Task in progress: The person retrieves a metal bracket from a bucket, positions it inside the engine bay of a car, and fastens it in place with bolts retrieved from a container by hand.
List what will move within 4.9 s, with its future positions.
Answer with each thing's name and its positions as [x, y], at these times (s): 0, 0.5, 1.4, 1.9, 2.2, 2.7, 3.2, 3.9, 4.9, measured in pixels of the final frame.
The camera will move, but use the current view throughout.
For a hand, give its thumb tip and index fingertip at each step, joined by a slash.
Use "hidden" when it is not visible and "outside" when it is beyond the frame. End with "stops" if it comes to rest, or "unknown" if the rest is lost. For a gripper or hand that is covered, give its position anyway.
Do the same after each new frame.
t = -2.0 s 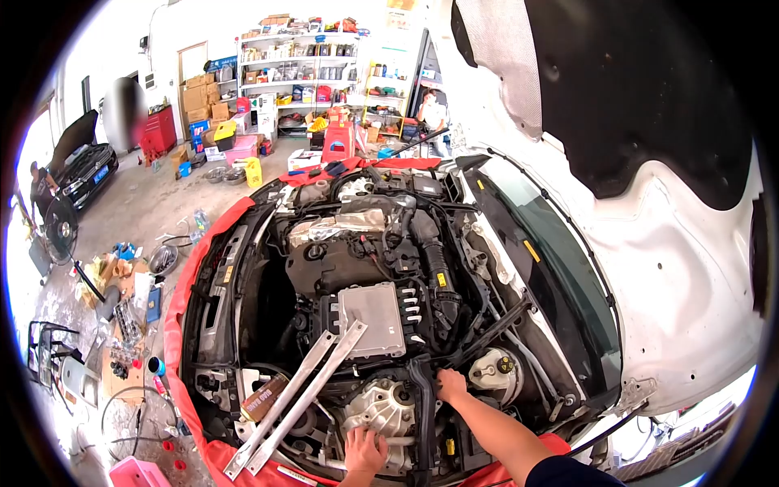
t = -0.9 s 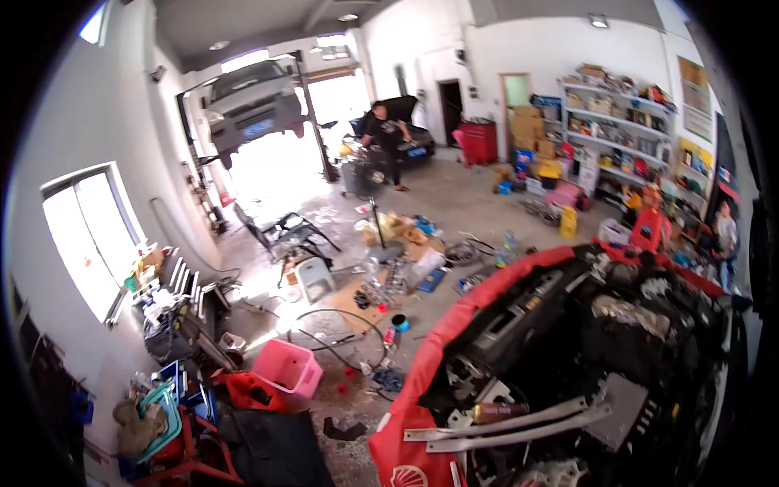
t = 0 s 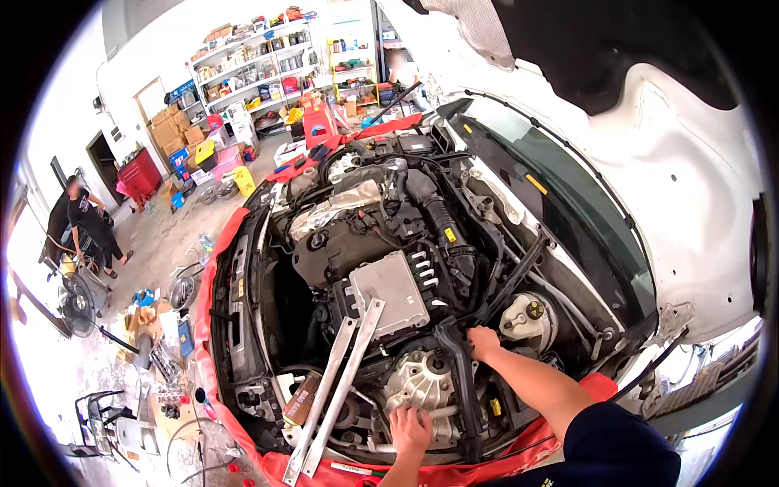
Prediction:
left hand: [425, 413]/[417, 409] [424, 412]/[417, 410] [423, 413]/[416, 410] [424, 413]/[415, 410] [424, 413]/[416, 411] [424, 412]/[416, 409] [248, 256]/[325, 221] [448, 413]/[424, 395] [437, 413]/[423, 399]

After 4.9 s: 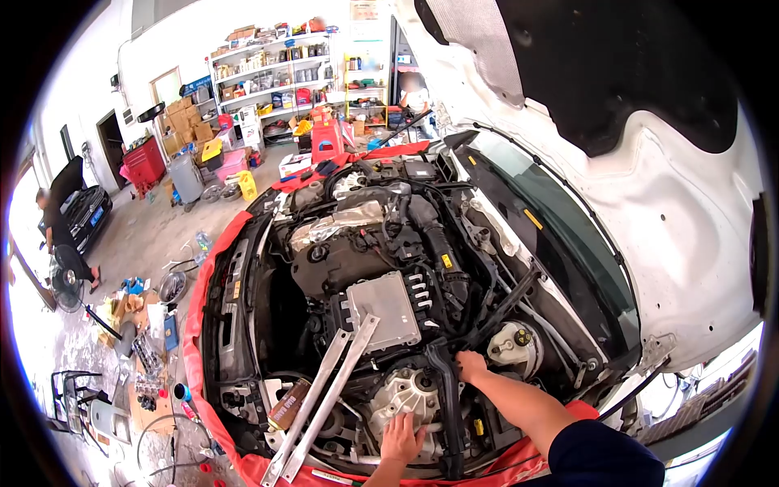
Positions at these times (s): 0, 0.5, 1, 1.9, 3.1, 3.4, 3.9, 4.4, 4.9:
right hand: [459, 371]/[460, 363] [458, 371]/[460, 366] [457, 372]/[460, 367] [457, 369]/[460, 364] [540, 280]/[543, 274] [541, 280]/[545, 274] [542, 279]/[543, 274] [533, 269]/[532, 258] [530, 261]/[527, 258]

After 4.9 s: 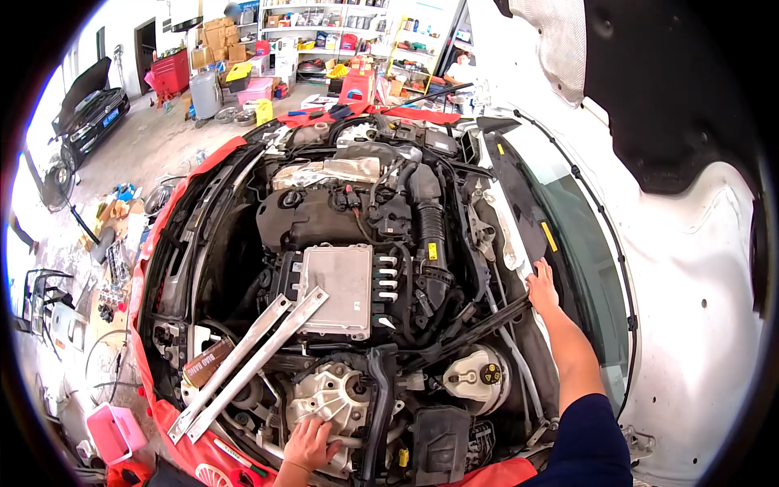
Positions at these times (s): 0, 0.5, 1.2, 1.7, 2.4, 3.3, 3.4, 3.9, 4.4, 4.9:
right hand: [531, 284]/[529, 279] [528, 284]/[532, 278] [526, 283]/[533, 276] [528, 283]/[533, 278] [529, 284]/[531, 279] [529, 282]/[532, 277] [528, 283]/[531, 277] [529, 283]/[533, 281] [535, 310]/[540, 303] [535, 313]/[541, 307]

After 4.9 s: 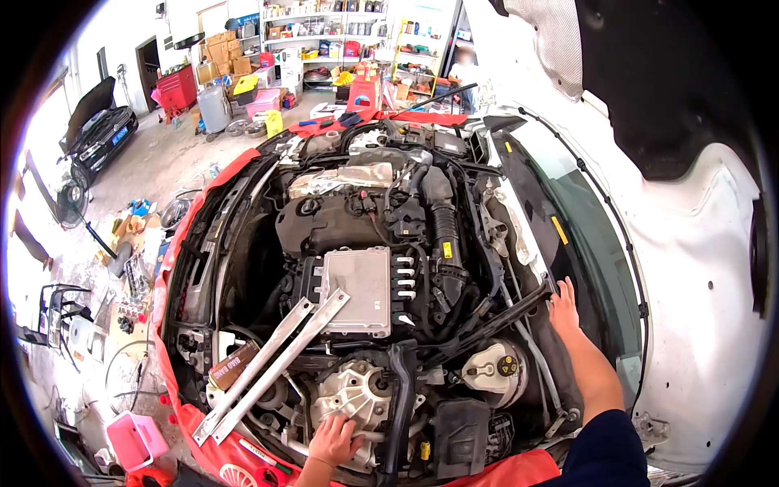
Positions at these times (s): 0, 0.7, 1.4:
right hand: [549, 305]/[554, 299] [549, 303]/[557, 294] [429, 382]/[427, 372]

